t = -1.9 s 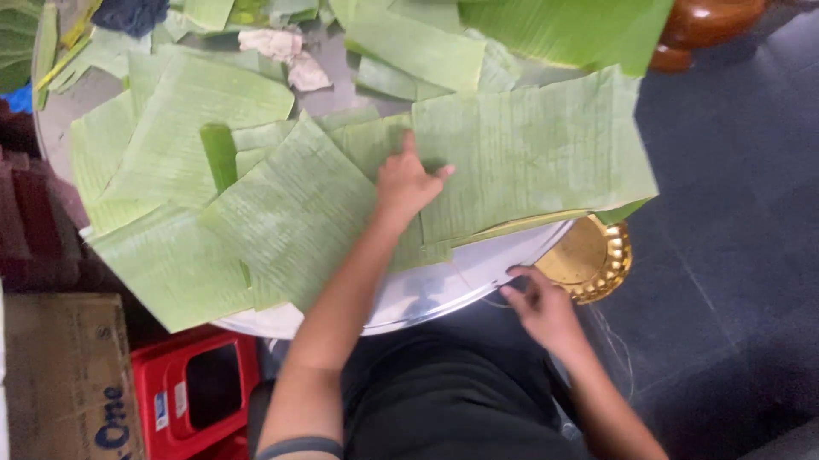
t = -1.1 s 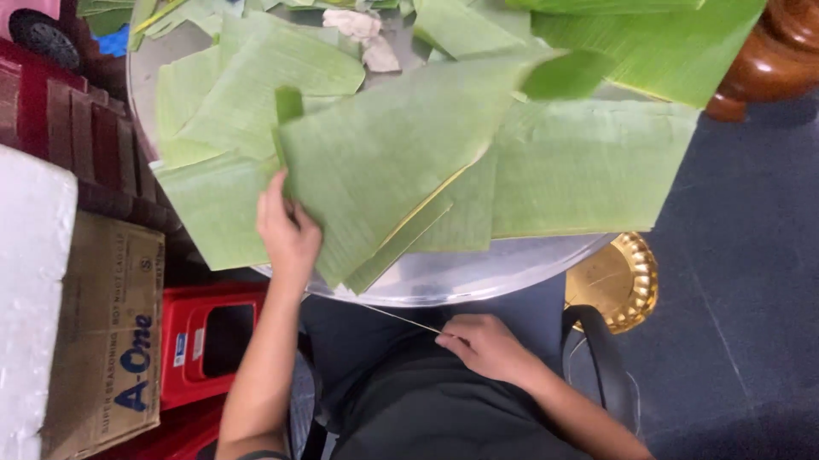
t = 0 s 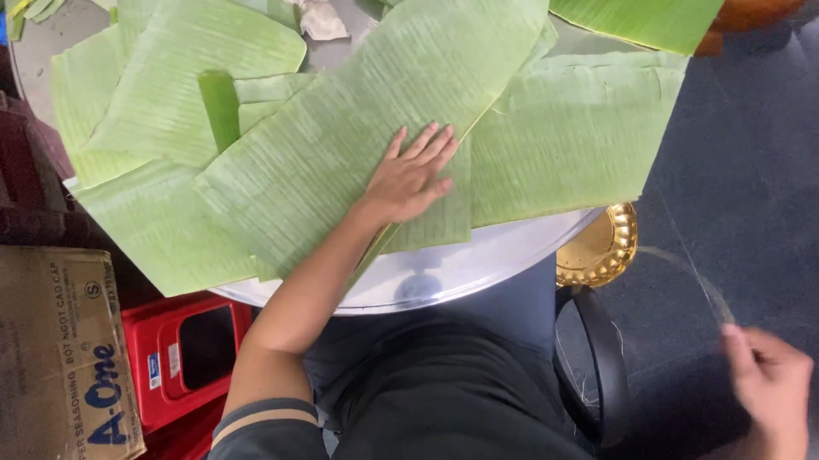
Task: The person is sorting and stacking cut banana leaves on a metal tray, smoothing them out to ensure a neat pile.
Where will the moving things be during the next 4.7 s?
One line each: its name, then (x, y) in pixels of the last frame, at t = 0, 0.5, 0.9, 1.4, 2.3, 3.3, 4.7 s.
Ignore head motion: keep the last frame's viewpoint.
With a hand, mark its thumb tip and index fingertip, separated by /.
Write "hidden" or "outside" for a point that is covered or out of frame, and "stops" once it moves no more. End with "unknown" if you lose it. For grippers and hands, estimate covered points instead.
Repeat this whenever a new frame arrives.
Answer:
long banana leaf: (377, 128) (375, 129) (370, 121) (373, 121) (384, 128) (375, 155) (387, 165)
thin leaf rib strip: hidden (416, 201) (427, 192) (416, 201) (509, 216) (700, 313) hidden
left hand: (455, 179)/(457, 138) (451, 136)/(450, 138) (441, 131)/(461, 129) (452, 149)/(465, 140) (475, 190)/(482, 136) (550, 162)/(561, 117) (477, 228)/(484, 204)
right hand: (722, 336)/(713, 343) (491, 283)/(484, 271) (354, 270)/(364, 263) (363, 276)/(370, 265) (536, 286)/(535, 289) (733, 367)/(723, 370) (531, 174)/(537, 177)

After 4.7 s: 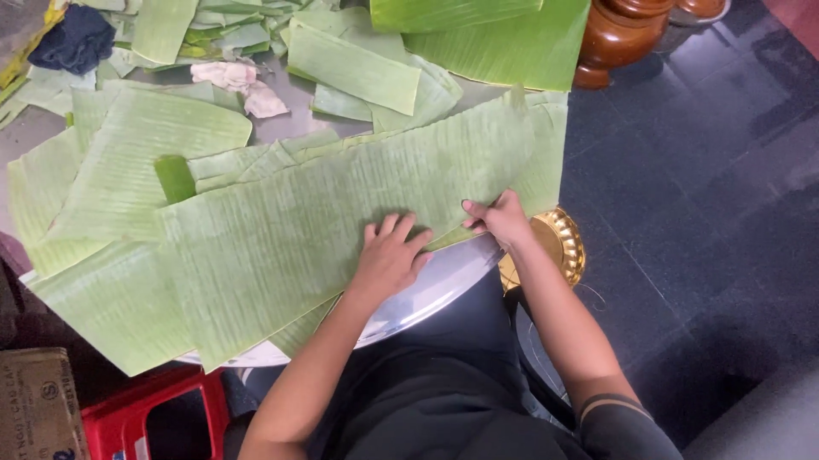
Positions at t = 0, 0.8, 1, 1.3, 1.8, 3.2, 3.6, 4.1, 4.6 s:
long banana leaf: (339, 217) (342, 228) (341, 227) (338, 231) (335, 232) (311, 250) (308, 250) (330, 226) (318, 246)
rounded banana leaf tip: hidden hidden hidden hidden hidden (327, 44) (365, 74) stops
left hand: (427, 258)/(429, 236) (437, 264)/(442, 227) (437, 264)/(446, 223) (441, 265)/(448, 218) (443, 265)/(447, 215) (437, 261)/(438, 224) (346, 319)/(333, 284) (348, 322)/(362, 282) (370, 310)/(374, 277)
right hand: (464, 205)/(470, 207) (467, 209)/(473, 211) (468, 209)/(474, 213) (471, 205)/(477, 203) (470, 202)/(481, 199) (378, 85)/(383, 69) (427, 175)/(447, 153) (456, 203)/(456, 195) (390, 241)/(398, 235)

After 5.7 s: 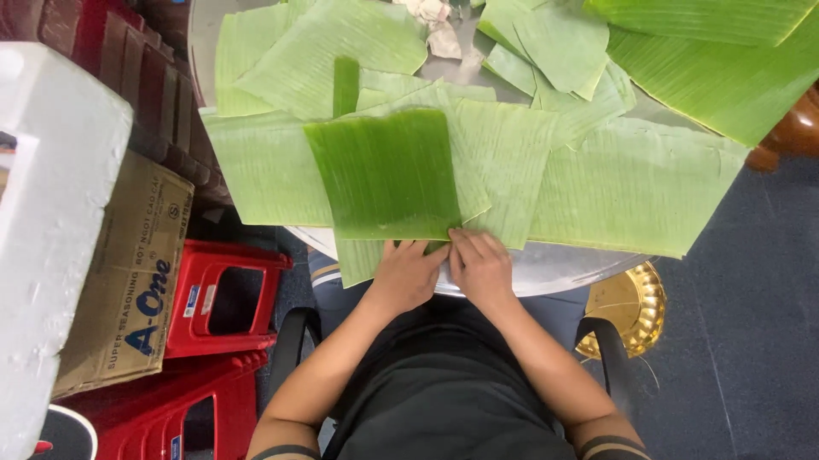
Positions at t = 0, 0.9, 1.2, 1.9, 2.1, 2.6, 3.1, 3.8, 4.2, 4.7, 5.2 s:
long banana leaf: (388, 179) (388, 179) (356, 203) (381, 189) (385, 201) (390, 200) (324, 83) (374, 64) stops
square banana leaf piece: (463, 179) (463, 179) (463, 179) (463, 179) (463, 179) (463, 179) (463, 179) (435, 71) (302, 73) stops
wide banana leaf piece: (505, 172) (505, 172) (505, 172) (505, 172) (505, 172) (505, 172) (505, 172) (505, 172) (454, 131) (489, 158) (525, 143)
left hand: (430, 267)/(448, 252) (430, 277)/(450, 241) (429, 283)/(471, 233) (349, 211)/(343, 202) (345, 222)/(332, 224) (339, 225)/(323, 200) (252, 102)/(233, 88) (351, 201)/(340, 195) (358, 243)/(329, 202) (379, 251)/(365, 216) (377, 253)/(358, 212)
right hand: (452, 243)/(447, 233) (456, 224)/(451, 189) (507, 136)/(503, 157) (396, 256)/(402, 258) (439, 214)/(453, 206) (439, 213)/(453, 184) (441, 102)/(445, 102) (515, 98)/(514, 85) (449, 124)/(469, 99) (532, 216)/(539, 205) (546, 217)/(553, 208)

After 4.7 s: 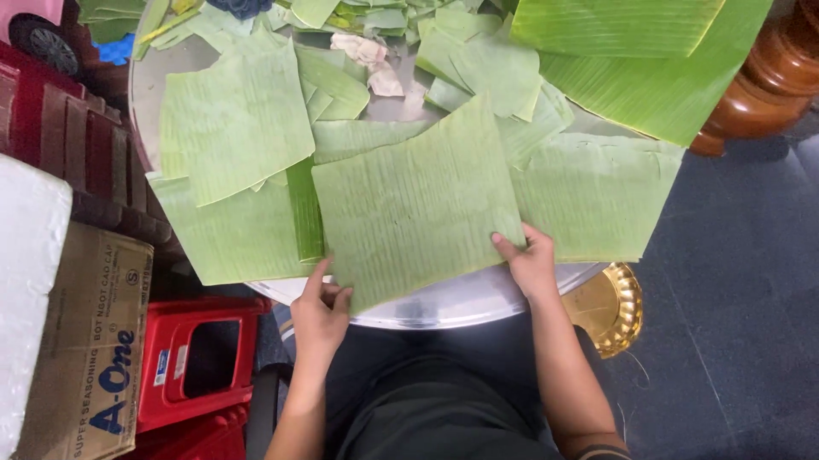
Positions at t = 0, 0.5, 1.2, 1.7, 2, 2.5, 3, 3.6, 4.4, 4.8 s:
wide banana leaf piece: (416, 211) (443, 198) (423, 209) (419, 210) (417, 208) (419, 208) (417, 209) (417, 208) (414, 210) (390, 215)
left hand: (345, 292)/(327, 259) (343, 294)/(318, 257) (466, 310)/(464, 267) (464, 311)/(465, 265) (462, 311)/(465, 265) (461, 311)/(463, 267) (459, 313)/(464, 264) (469, 311)/(460, 266) (466, 315)/(462, 266) (463, 315)/(460, 265)
right hand: (492, 236)/(496, 225) (504, 237)/(510, 227) (495, 247)/(503, 232) (497, 250)/(505, 230) (497, 249)/(507, 227) (499, 249)/(509, 226) (499, 253)/(509, 229) (501, 248)/(508, 227) (501, 246)/(510, 227) (501, 236)/(515, 215)

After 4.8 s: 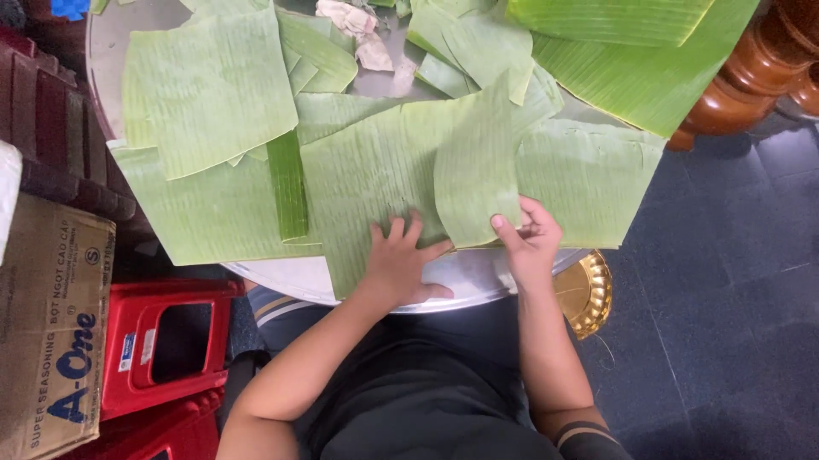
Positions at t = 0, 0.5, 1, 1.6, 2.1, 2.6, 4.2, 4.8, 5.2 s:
wide banana leaf piece: (390, 185) (384, 189) (391, 189) (382, 179) (374, 186) (358, 187) (395, 181) (411, 162) (411, 162)
narrow banana leaf strip: (480, 166) (573, 200) (553, 194) (556, 200) (524, 242) (432, 210) (349, 210) (378, 216) (365, 200)
left hand: (453, 294)/(449, 245) (429, 236)/(424, 197) (427, 229)/(419, 190) (456, 232)/(470, 212) (460, 253)/(470, 218) (444, 196)/(416, 152) (423, 276)/(420, 242) (431, 300)/(431, 286) (387, 268)/(376, 244)
right hand: (493, 216)/(507, 195) (553, 271)/(570, 265) (550, 243)/(568, 233) (470, 245)/(476, 248) (504, 344)/(496, 339) (397, 315)/(388, 311) unknown

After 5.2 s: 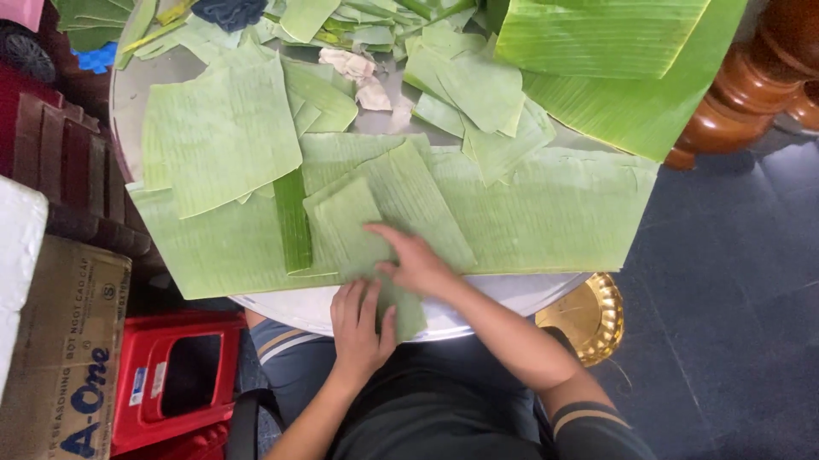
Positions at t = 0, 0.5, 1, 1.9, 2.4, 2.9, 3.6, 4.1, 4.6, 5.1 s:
wide banana leaf piece: (407, 204) (394, 223) (336, 135) (232, 136) stops
rectangular banana leaf sheet: hidden hidden (385, 248) (402, 212) (432, 239) (426, 229) (420, 229) (421, 223) (420, 217) (420, 215)
narrow banana leaf strip: (362, 243) (502, 112) stops
left hand: (389, 302)/(378, 279) (371, 275)/(344, 248) (263, 199)/(257, 163) (320, 277)/(294, 214) (339, 266)/(346, 233) (434, 317)/(472, 291) (401, 306)/(411, 273) (414, 315)/(457, 288) (439, 307)/(476, 285) (440, 303)/(477, 285)
right hand: (386, 260)/(374, 225) (446, 198)/(456, 176) (378, 142)/(385, 122) (475, 265)/(471, 251) (529, 282)/(526, 266) (508, 288)/(525, 253) (502, 287)/(521, 251) (505, 290)/(537, 247) (499, 286)/(539, 235) (501, 286)/(536, 237)

